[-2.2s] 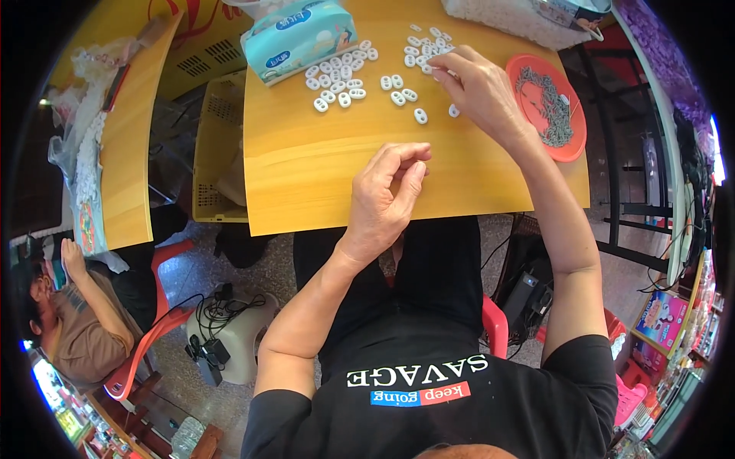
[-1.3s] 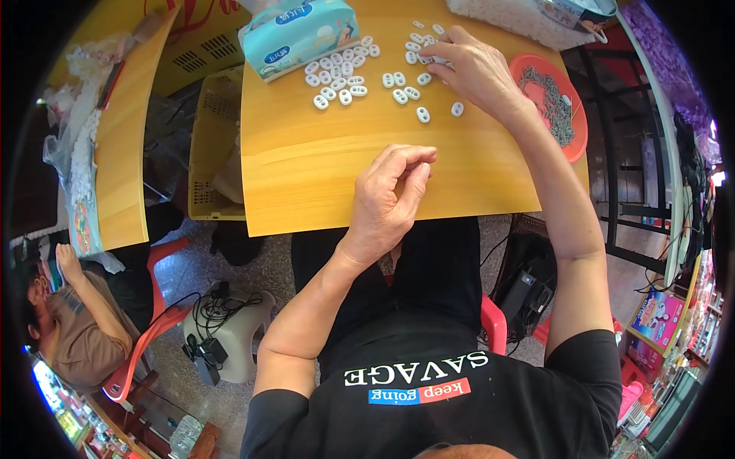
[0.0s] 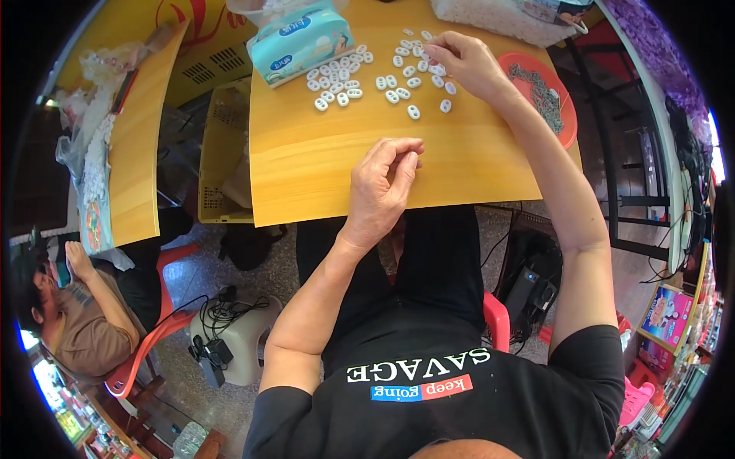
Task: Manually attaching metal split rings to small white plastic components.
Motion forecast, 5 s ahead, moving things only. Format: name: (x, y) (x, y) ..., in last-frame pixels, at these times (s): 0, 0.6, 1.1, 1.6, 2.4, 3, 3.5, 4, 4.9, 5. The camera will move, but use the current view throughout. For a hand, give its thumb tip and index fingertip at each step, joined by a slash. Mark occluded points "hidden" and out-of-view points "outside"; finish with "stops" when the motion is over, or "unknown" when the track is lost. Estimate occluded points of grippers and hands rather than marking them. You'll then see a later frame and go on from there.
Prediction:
small white plastic insert: (426, 48) (418, 125) (458, 147) (463, 160) (462, 164) (464, 166) (465, 165) (458, 167) (467, 164) (467, 164)
left hand: (414, 156)/(421, 145) (419, 135)/(414, 126) (458, 151)/(457, 148) (459, 164)/(461, 158) (458, 169)/(459, 160) (459, 169)/(461, 161) (460, 170)/(462, 160) (453, 169)/(457, 164) (462, 168)/(463, 162) (462, 168)/(463, 162)
right hand: (428, 51)/(432, 51) (429, 121)/(421, 119) (471, 148)/(474, 143) (561, 134)/(563, 130) (545, 114)/(547, 108) (541, 115)/(539, 107) (534, 110)/(536, 106) (519, 106)/(521, 105) (529, 104)/(525, 99) (529, 105)/(524, 100)

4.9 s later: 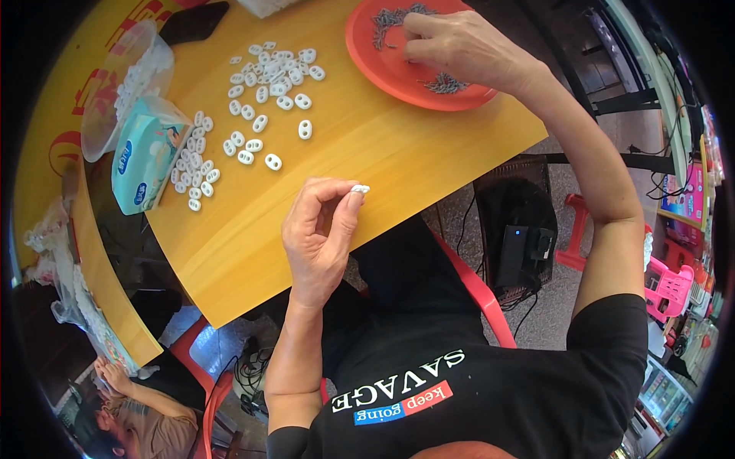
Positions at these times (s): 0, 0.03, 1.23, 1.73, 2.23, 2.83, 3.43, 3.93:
small white plastic insert: (361, 188) (360, 188) (296, 258) (297, 262) (285, 254) (281, 233) (295, 248) (295, 244)
small metal spring: hidden hidden (306, 241) (302, 253) (293, 242) (290, 217) (299, 240) (303, 232)
left hand: (357, 196)/(355, 189) (357, 196)/(355, 189) (292, 269)/(295, 256) (292, 271)/(294, 260) (287, 264)/(286, 260) (276, 239)/(283, 233) (291, 256)/(293, 251) (294, 255)/(294, 247)
right hand: (425, 51)/(416, 49) (425, 52)/(416, 50) (318, 231)/(298, 228) (310, 247)/(294, 237) (299, 245)/(291, 229) (300, 216)/(285, 208) (306, 241)/(306, 228) (310, 232)/(309, 216)

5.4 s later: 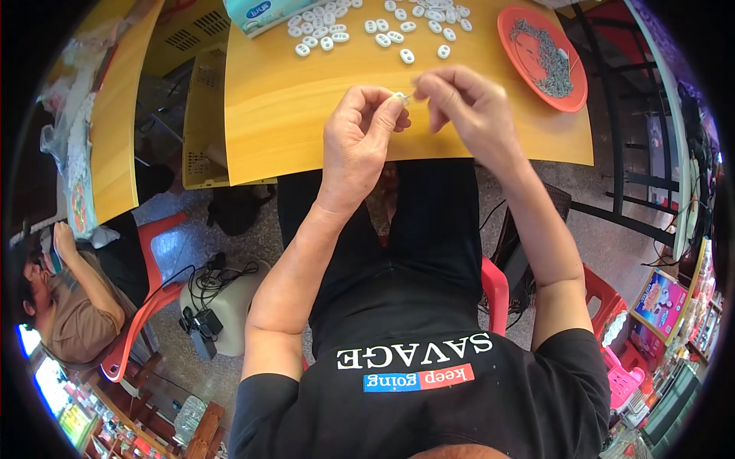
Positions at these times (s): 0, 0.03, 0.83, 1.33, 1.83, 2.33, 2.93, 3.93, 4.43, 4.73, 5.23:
small white plastic insert: (400, 99) (399, 98) (385, 92) (396, 105) (412, 108) (411, 106) (401, 96) (377, 112) (178, 73) hidden hidden
white oval two-hole plastic shell: (407, 56) (407, 56) (413, 82) (427, 87) (428, 94) (415, 102) (403, 94) (358, 119) (177, 73) hidden hidden
small metal spring: (408, 96) (407, 94) (391, 85) (401, 98) (418, 102) hidden hidden hidden hidden hidden hidden
left hand: (400, 101)/(399, 105) (397, 99)/(397, 104) (379, 92)/(384, 90) (389, 104)/(393, 102) (407, 106)/(407, 106) (406, 109)/(407, 109) (399, 99)/(402, 103) (395, 123)/(409, 105) (192, 63)/(170, 59) (240, 68)/(225, 51) (405, 105)/(410, 85)
right hand: (426, 83)/(419, 86) (428, 75)/(423, 74) (421, 77)/(407, 72) (436, 89)/(422, 69) (449, 95)/(422, 74) (431, 101)/(413, 84) (419, 100)/(403, 80) (402, 120)/(395, 51) (451, 78)/(440, 63) (468, 58)/(464, 46) (441, 25)/(441, 21)

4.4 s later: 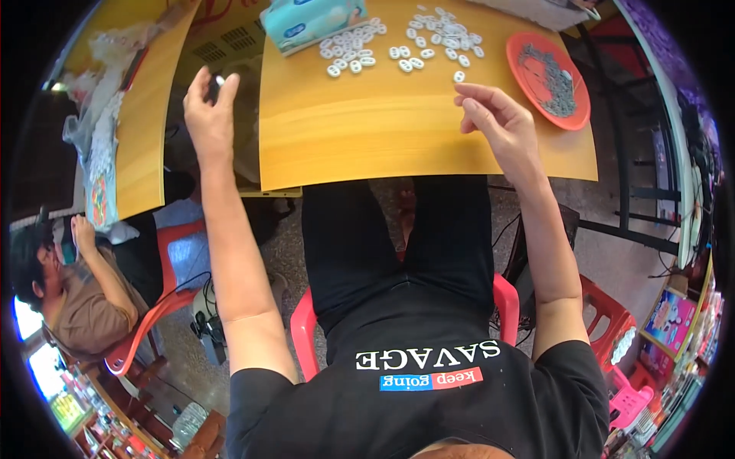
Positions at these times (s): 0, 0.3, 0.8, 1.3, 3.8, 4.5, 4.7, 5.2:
small white plastic insert: hidden hidden hidden hidden hidden hidden (436, 39) (441, 78)
left hand: (234, 73)/(211, 66) (282, 83)/(268, 65) (428, 126)/(433, 109) (426, 126)/(432, 110) (428, 131)/(436, 119) unknown
right hand: (469, 102)/(459, 89) (484, 84)/(480, 73) (460, 54)/(459, 50) (440, 60)/(443, 56) (449, 45)/(446, 42) (446, 48)/(446, 43) (440, 44)/(440, 39) (444, 70)/(444, 74)

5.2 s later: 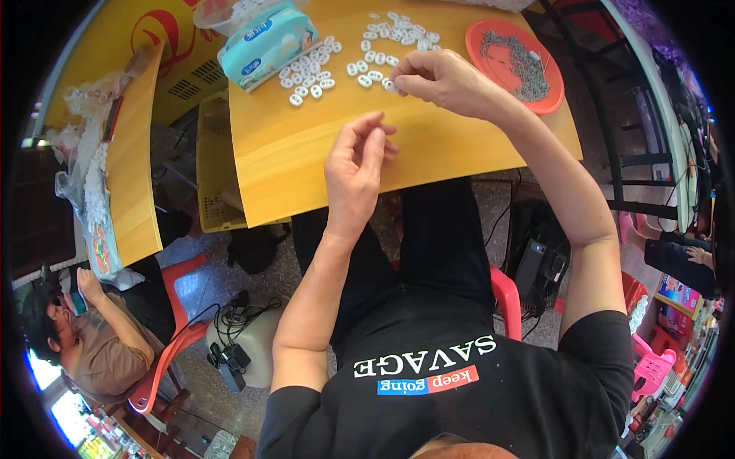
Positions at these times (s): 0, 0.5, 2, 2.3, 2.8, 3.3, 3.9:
small white plastic insert: (397, 87) (390, 125) (404, 117) (408, 119) stops
small metal spring: hidden hidden hidden hidden hidden (499, 64) (434, 106)
left hand: (383, 132)/(386, 118) (384, 128)/(387, 129) (399, 123)/(403, 120) stops
right hand: (398, 79)/(401, 82) (399, 121)/(397, 124) (415, 115)/(410, 116) (422, 119)/(419, 121) (519, 67)/(522, 62) (508, 66)/(510, 60) (449, 105)/(431, 96)

